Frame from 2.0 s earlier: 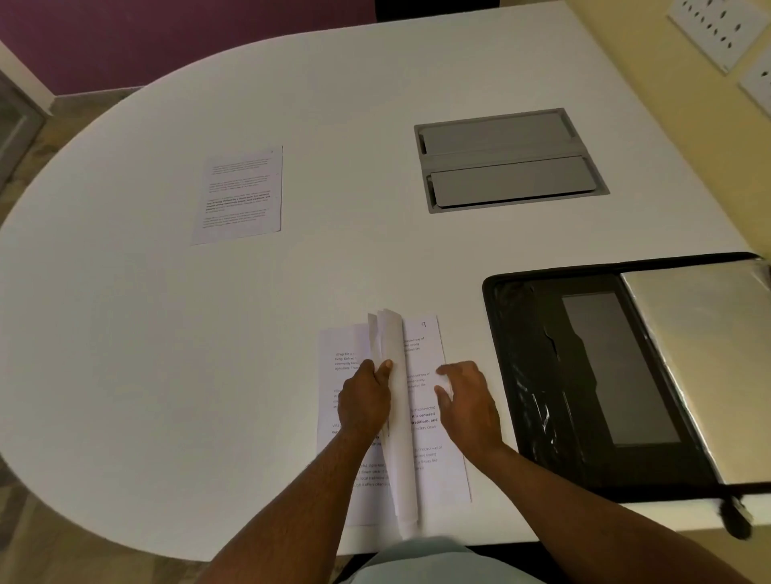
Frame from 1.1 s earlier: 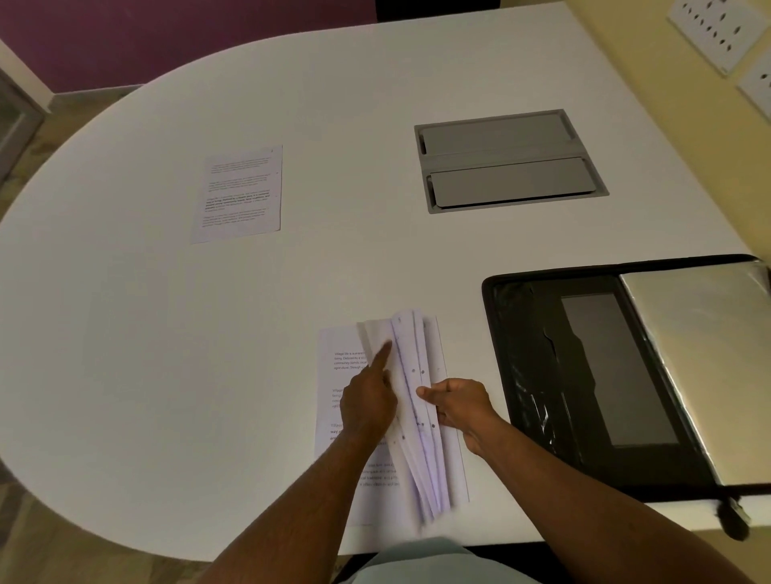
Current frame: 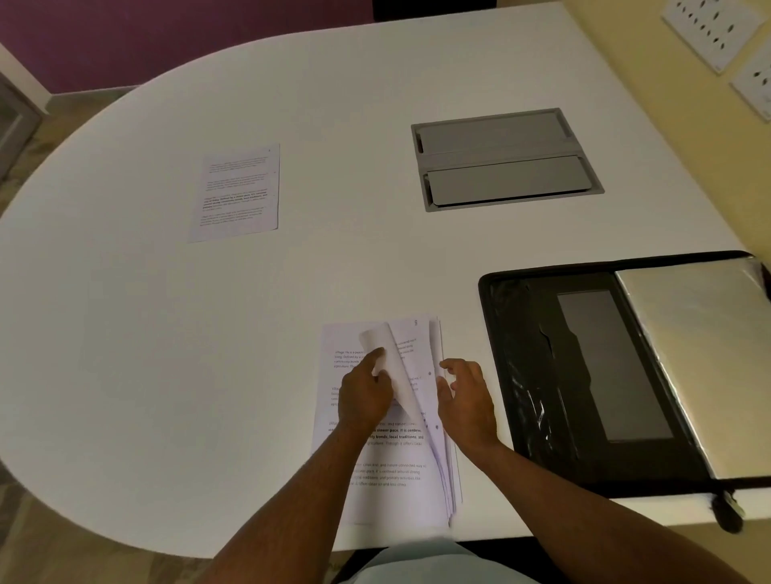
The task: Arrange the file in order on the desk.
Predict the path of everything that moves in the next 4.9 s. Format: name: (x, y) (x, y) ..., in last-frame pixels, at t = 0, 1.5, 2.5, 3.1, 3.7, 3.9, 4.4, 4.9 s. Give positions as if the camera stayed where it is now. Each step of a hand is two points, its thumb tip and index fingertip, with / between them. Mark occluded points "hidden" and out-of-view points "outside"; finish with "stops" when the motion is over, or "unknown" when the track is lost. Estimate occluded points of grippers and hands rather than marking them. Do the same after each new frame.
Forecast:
stack of printed pages: (385, 424) (387, 429) (386, 428) (385, 429) (368, 424) stops
left hand: (381, 366)/(379, 346) (374, 363)/(376, 370) (380, 376)/(347, 330) (387, 378)/(397, 367) (420, 412)/(417, 369) (419, 402)/(407, 385) (430, 400)/(404, 379) (440, 401)/(406, 382)
right hand: (436, 378)/(441, 362) (433, 389)/(438, 401) (414, 393)/(418, 378) (421, 392)/(441, 369) (423, 386)/(436, 366) (429, 390)/(431, 372) (447, 383)/(443, 374) (434, 361)/(433, 350)

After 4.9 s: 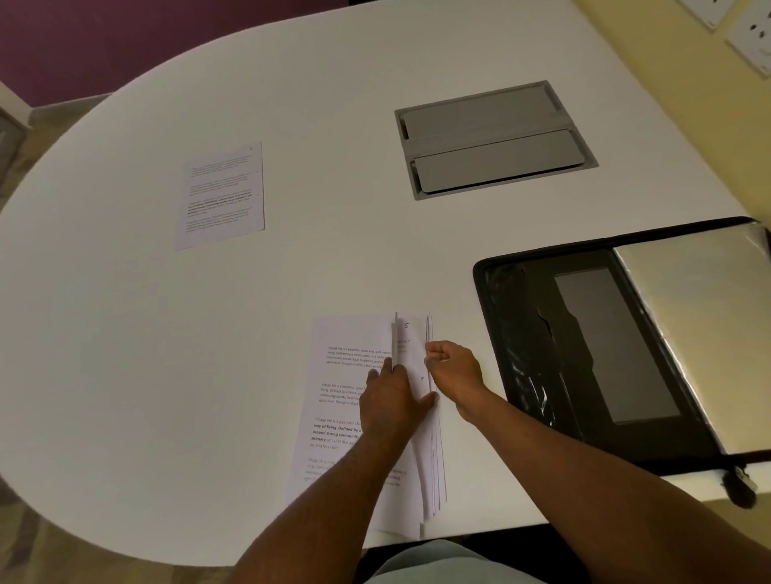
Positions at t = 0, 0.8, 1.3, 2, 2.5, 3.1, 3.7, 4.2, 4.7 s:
printed page numbered 2: hidden hidden (444, 332) (394, 228) (325, 189) (314, 183) (297, 181) (272, 188) (271, 190)
left hand: (440, 394)/(404, 377) (400, 383)/(391, 331) (423, 387)/(406, 335) (330, 257)/(334, 254) (278, 208)/(264, 198) (278, 204)/(272, 192) (239, 222)/(233, 212) (219, 224)/(213, 218) (258, 253)/(242, 247)
right hand: (431, 354)/(430, 343) (416, 364)/(429, 350) (471, 280)/(476, 283) (442, 179)/(445, 187) (355, 168)/(363, 148) (339, 163)/(346, 155) (291, 205)/(300, 181) (264, 211)/(272, 186) (316, 226)/(327, 222)

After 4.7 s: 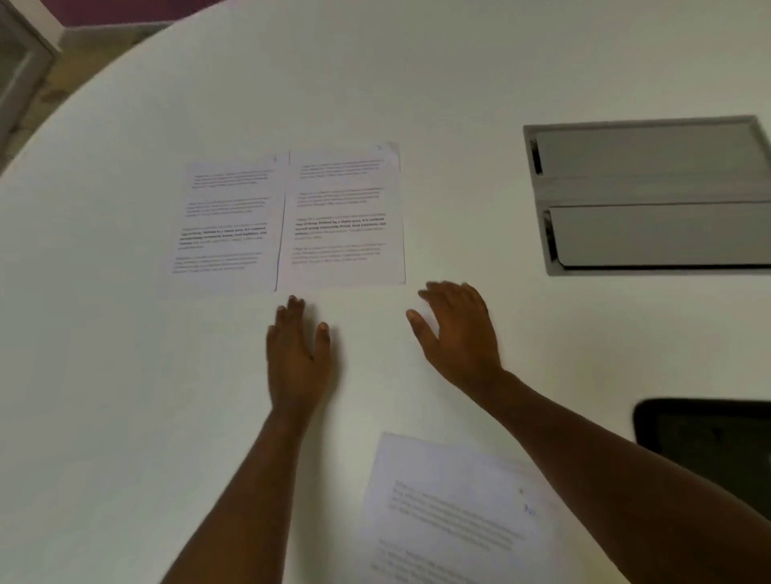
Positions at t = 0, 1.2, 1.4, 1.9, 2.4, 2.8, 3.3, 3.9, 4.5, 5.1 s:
stack of printed pages: (458, 530) outside outside (436, 566) (424, 570) (426, 544) (426, 534) (414, 518) (410, 512) (410, 499)
left hand: (322, 328)/(299, 306) outside outside outside outside outside outside outside/(476, 545) outside outside/(452, 541)
right hand: (415, 310)/(425, 296) outside outside outside outside outside outside outside outside outside

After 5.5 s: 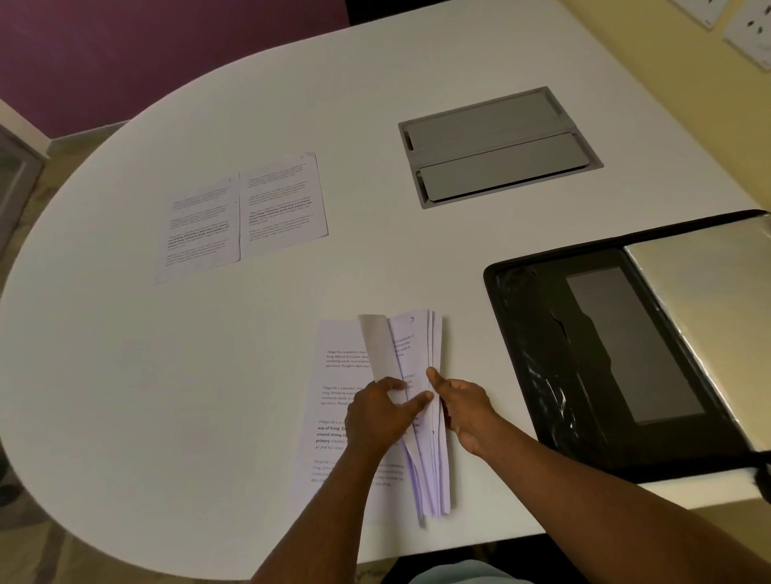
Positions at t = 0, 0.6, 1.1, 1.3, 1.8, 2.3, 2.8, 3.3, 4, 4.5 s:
stack of printed pages: (376, 419) (376, 419) (383, 419) (382, 418) (379, 421) (380, 423) (395, 418) stops
printed page numbered 3: hidden hidden hidden (419, 390) (428, 387) (486, 250) (420, 178) (378, 173) (367, 182) (366, 183)
left hand: (428, 389)/(400, 380) (425, 387)/(405, 385) (425, 391)/(403, 384) (434, 396)/(408, 380) (417, 404)/(402, 377) (457, 402)/(413, 348) (341, 241)/(339, 237) (333, 204)/(336, 209) (332, 203)/(321, 196) (345, 236)/(338, 232)
right hand: (426, 370)/(425, 389) (423, 371)/(424, 388) (421, 388)/(430, 362) (413, 371)/(419, 386) (448, 355)/(456, 374) (537, 216)/(533, 225) (473, 137)/(470, 159) (406, 142)/(409, 144) (388, 148)/(400, 141) (392, 188)/(399, 182)

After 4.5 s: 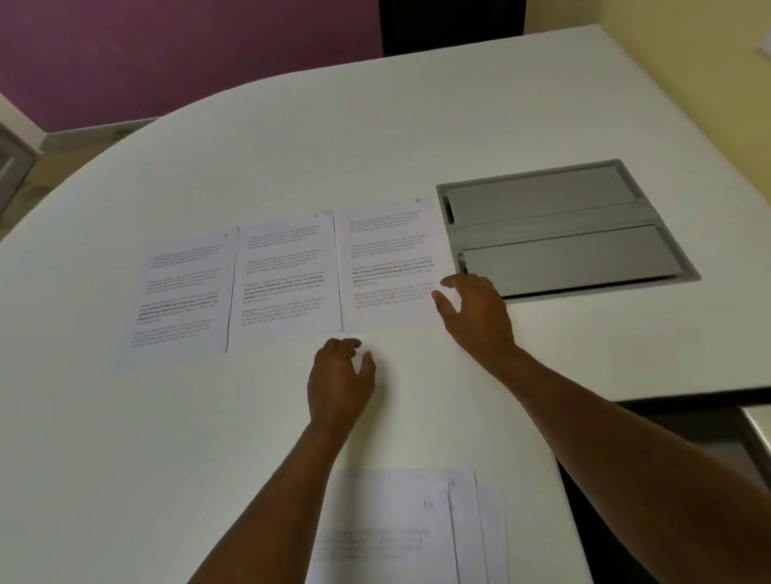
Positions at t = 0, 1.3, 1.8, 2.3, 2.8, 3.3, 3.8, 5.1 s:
stack of printed pages: (404, 542) (414, 523) (443, 522) (432, 533) (431, 545) (420, 549) (418, 553) (385, 578)
left hand: (367, 354)/(358, 343) outside outside outside outside outside/(447, 560) outside outside/(386, 547)
right hand: (436, 297)/(445, 286) outside outside/(530, 562) outside outside/(521, 578) outside outside (452, 569)/(458, 537)

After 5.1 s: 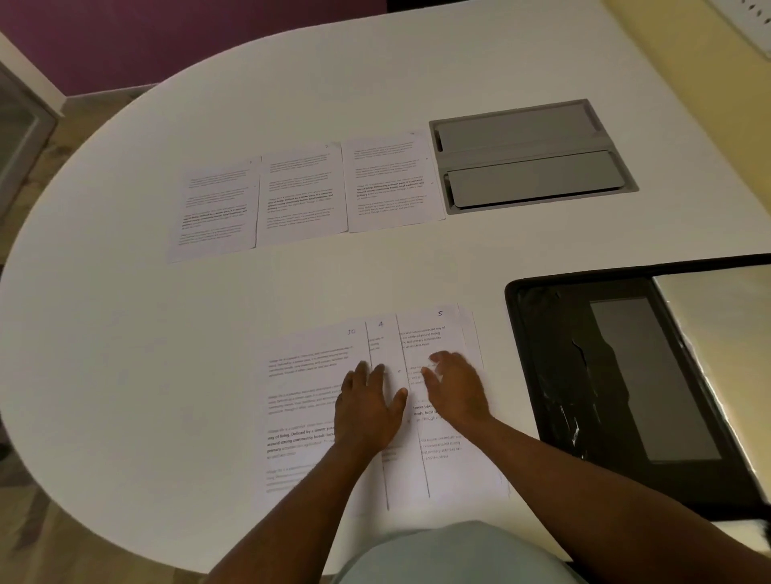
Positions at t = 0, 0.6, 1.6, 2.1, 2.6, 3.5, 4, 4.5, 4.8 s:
stack of printed pages: (379, 415) (383, 416) (377, 419) (369, 429) (363, 445) (405, 396) stops
printed page numbered 4: (393, 415) (394, 411) (386, 415) (381, 409) (430, 372) (497, 210) (492, 163) (483, 164) (483, 160)
left hand: (404, 386)/(379, 359) (417, 395)/(391, 360) (405, 355)/(391, 357) (366, 390)/(354, 368) (384, 385)/(360, 367) (434, 219)/(435, 221) (442, 166)/(438, 169) (442, 161)/(429, 160) (442, 183)/(433, 183)
right hand: (424, 367)/(431, 355) (439, 349)/(449, 335) (439, 355)/(450, 340) (386, 379)/(391, 384) (455, 324)/(456, 330) (544, 172)/(542, 182) (527, 128)/(528, 139) (515, 133)/(526, 147) (508, 150)/(518, 152)

